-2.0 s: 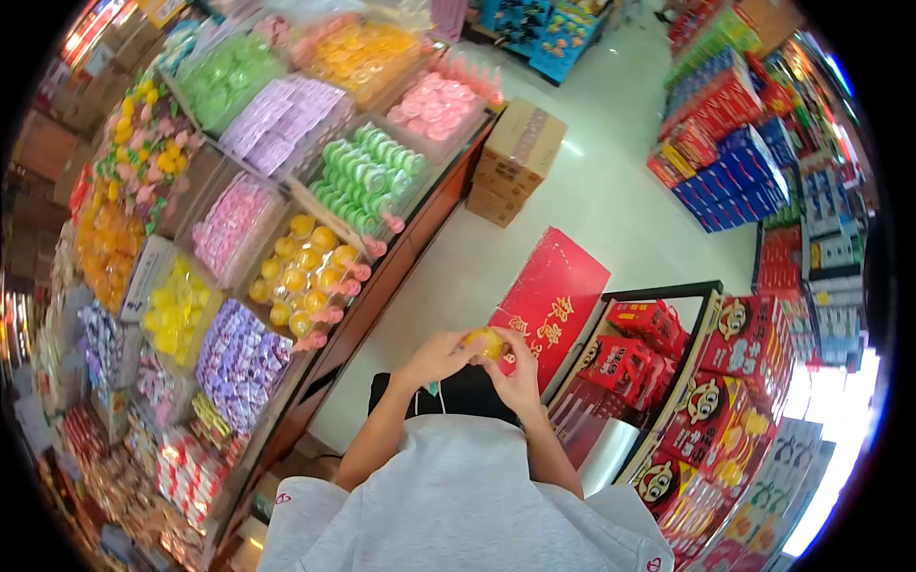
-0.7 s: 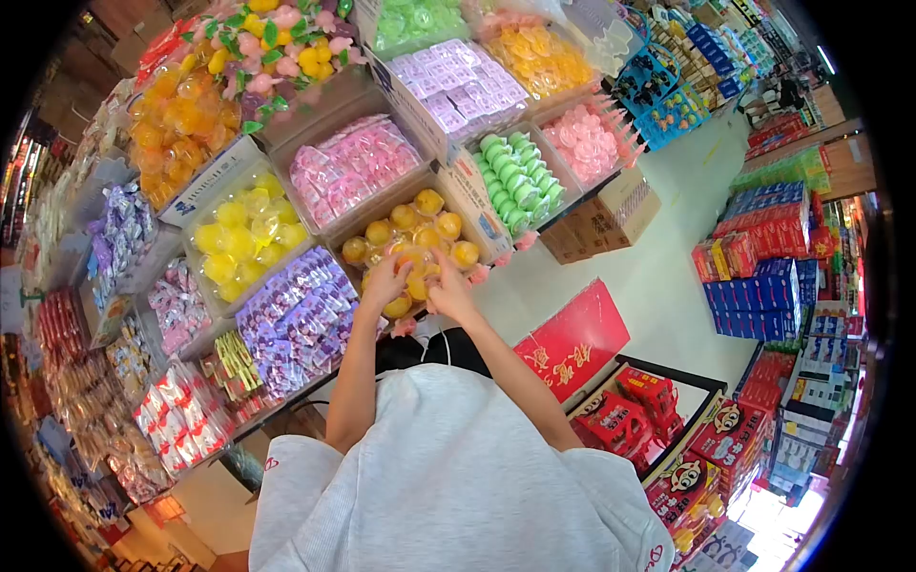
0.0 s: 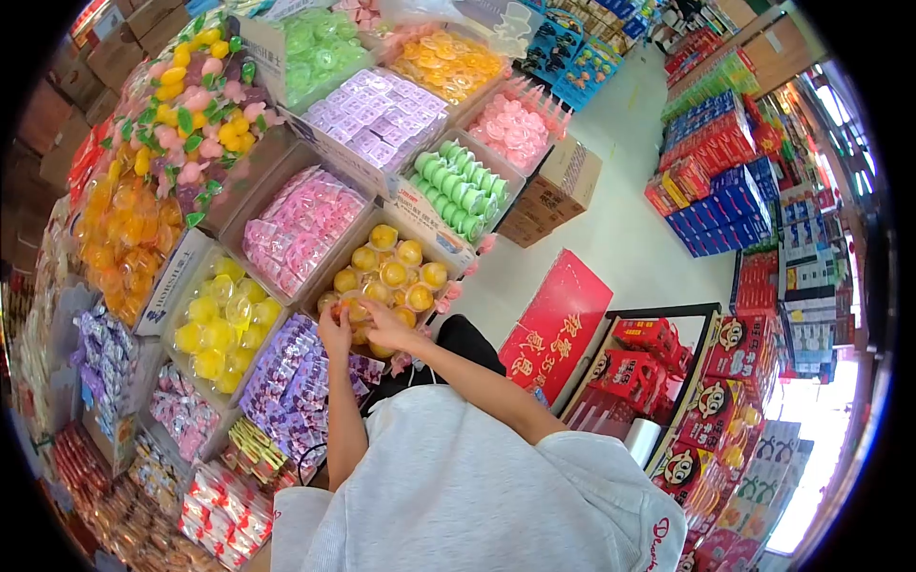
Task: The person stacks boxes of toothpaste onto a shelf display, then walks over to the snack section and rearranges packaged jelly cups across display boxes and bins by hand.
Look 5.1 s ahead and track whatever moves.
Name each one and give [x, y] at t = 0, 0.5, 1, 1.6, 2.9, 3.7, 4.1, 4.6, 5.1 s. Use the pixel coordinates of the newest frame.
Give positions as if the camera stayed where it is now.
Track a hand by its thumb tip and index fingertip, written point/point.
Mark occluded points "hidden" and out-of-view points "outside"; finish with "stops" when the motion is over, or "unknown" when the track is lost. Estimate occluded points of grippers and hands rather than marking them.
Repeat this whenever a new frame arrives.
left hand: [345, 308]/[337, 303] [343, 315]/[331, 297] [356, 311]/[345, 290] [357, 303]/[351, 294] [478, 324]/[483, 315] [470, 322]/[476, 312] [465, 321]/[473, 311] [460, 318]/[465, 309] [469, 325]/[473, 318]
right hand: [370, 328]/[361, 300] [357, 334]/[355, 303] [371, 341]/[359, 306] [371, 340]/[359, 302] [471, 338]/[475, 323] [466, 331]/[462, 321] [459, 332]/[454, 322] [459, 331]/[454, 317] [472, 334]/[467, 327]

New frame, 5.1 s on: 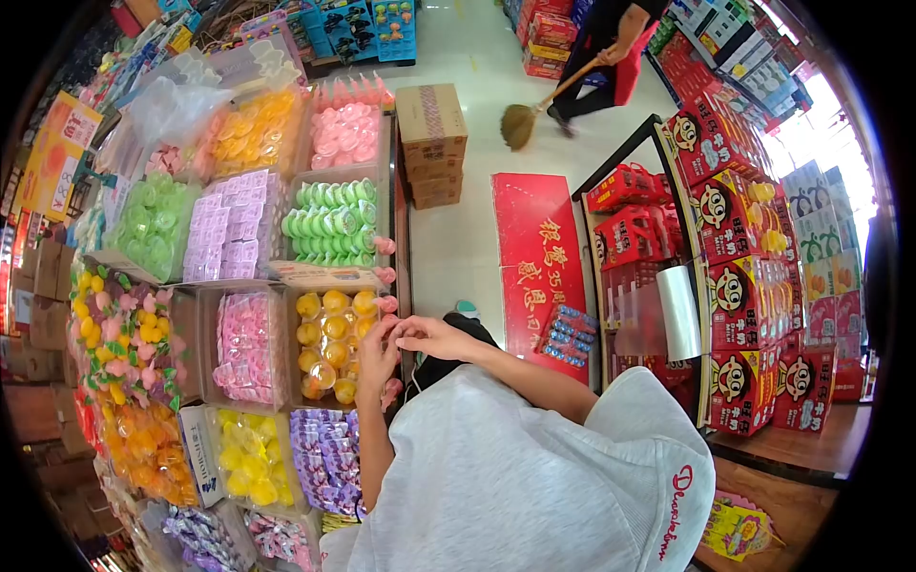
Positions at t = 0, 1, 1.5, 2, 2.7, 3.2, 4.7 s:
mixed fruit jelly cup with orange tab: hidden [755, 215] [755, 215] [755, 215] [754, 216] [751, 217] [676, 237]
left hand: [398, 333]/[400, 323] [516, 281]/[520, 271] [586, 276]/[585, 270] [673, 248]/[673, 242] [752, 230]/[759, 208] [746, 231]/[753, 206] [685, 241]/[684, 226]
right hand: [401, 342]/[396, 337] [518, 287]/[513, 280] [593, 273]/[589, 265] [747, 236]/[756, 232] [752, 219]/[762, 212] [750, 221]/[760, 214] [677, 248]/[687, 237]

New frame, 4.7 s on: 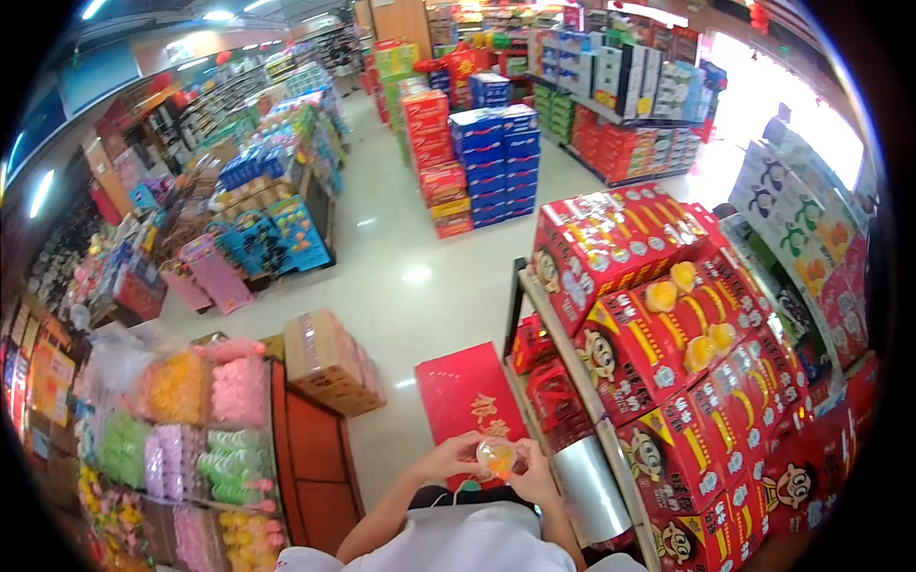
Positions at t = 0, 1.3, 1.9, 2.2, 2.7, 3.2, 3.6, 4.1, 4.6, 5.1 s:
mixed fruit jelly cup with orange tab: [497, 456] [434, 488] [425, 488] [430, 489] [433, 498] [418, 498] [419, 502] [375, 513] [324, 503] [301, 516]
left hand: [488, 472]/[497, 445] [436, 509]/[432, 473] [426, 507]/[417, 479] [428, 507]/[424, 480] [438, 519]/[429, 484] [427, 515]/[411, 483] [425, 517]/[411, 485] [383, 529]/[364, 493] [333, 522]/[317, 490] [309, 532]/[299, 501]
right hand: [496, 472]/[514, 450] [442, 502]/[461, 470] [430, 503]/[454, 475] [435, 505]/[459, 465] [438, 514]/[462, 487] [424, 511]/[446, 487] [426, 514]/[448, 491] [382, 527]/[409, 513] [335, 517]/[346, 496] [305, 528]/[317, 512]

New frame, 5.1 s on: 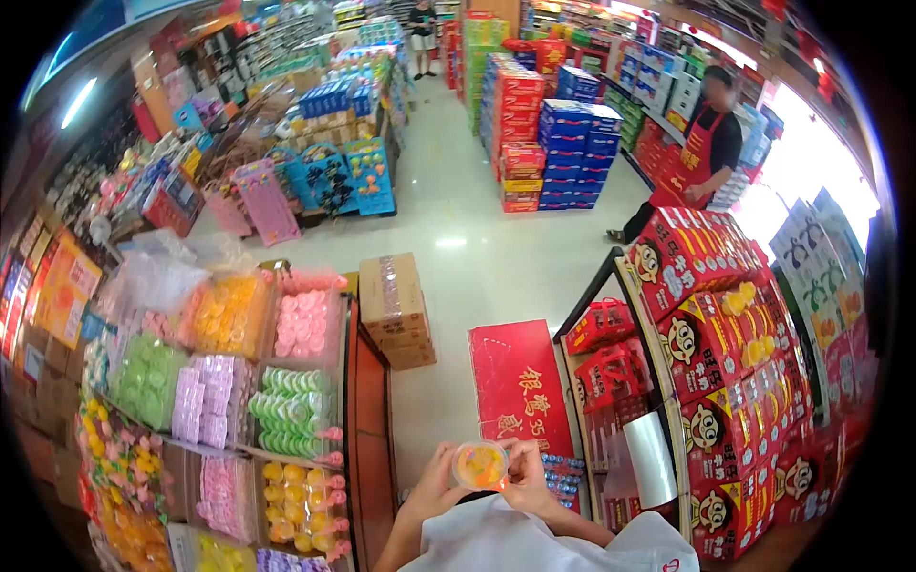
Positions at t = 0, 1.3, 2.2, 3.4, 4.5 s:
mixed fruit jelly cup with orange tab: [481, 466] [317, 497] [276, 490] [265, 483] hidden
left hand: [479, 484]/[472, 449] [316, 503]/[324, 493] [279, 492]/[272, 488] [364, 474]/[342, 451] [513, 444]/[514, 434]
right hand: [484, 480]/[507, 458] [336, 501]/[324, 475] [288, 490]/[279, 477] [368, 479]/[364, 478] [517, 456]/[513, 440]

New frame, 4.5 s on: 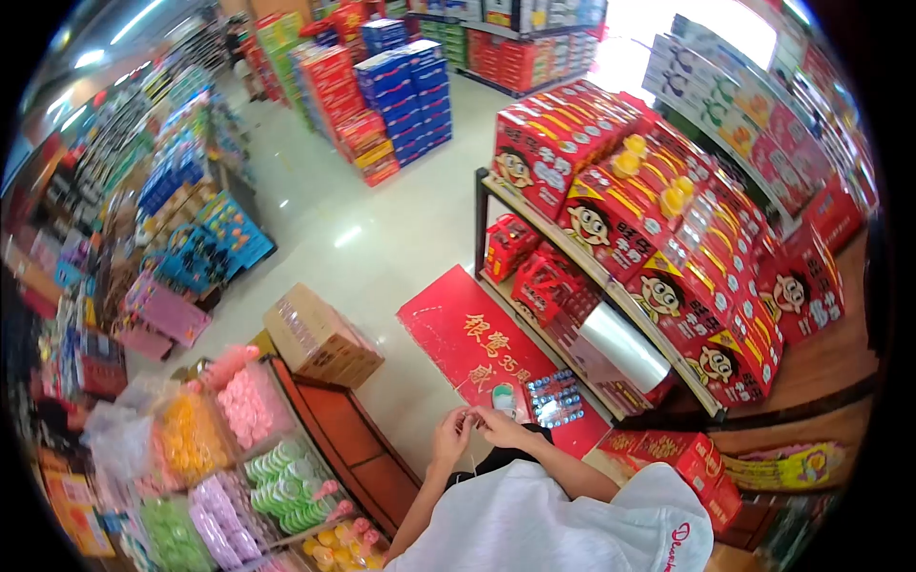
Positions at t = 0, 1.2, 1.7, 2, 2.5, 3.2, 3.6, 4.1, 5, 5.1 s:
left hand: [471, 417]/[468, 407] [659, 209]/[667, 191] [661, 211]/[663, 195] [661, 215]/[664, 198] [661, 212]/[664, 194] [665, 207]/[664, 192] [663, 204]/[660, 190] [663, 195]/[661, 194] [641, 186]/[646, 200] [646, 184]/[652, 199]
right hand: [482, 426]/[469, 413] [664, 209]/[683, 188] [668, 210]/[678, 193] [664, 213]/[676, 198] [662, 211]/[675, 196] [665, 207]/[677, 192] [665, 207]/[676, 194] [664, 202]/[674, 191] [663, 216]/[667, 194] [660, 220]/[665, 197]

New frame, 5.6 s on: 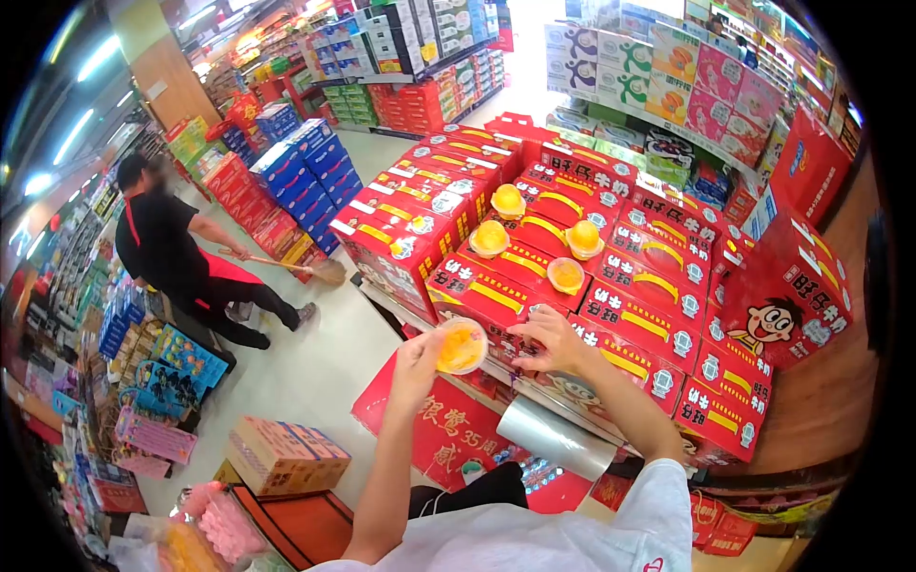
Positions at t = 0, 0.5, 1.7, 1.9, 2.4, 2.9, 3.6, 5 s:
mixed fruit jelly cup with yellow tab: [459, 346] [469, 387] [354, 527] [370, 562] outside outside outside outside
left hand: [440, 331]/[459, 333] [447, 366]/[458, 386] [326, 560]/[299, 497] outside/[310, 516] outside/[322, 560] outside unknown
right hand: [516, 365]/[512, 334] [472, 422]/[474, 351] [340, 556]/[369, 499] outside/[388, 538] outside outside outside outside

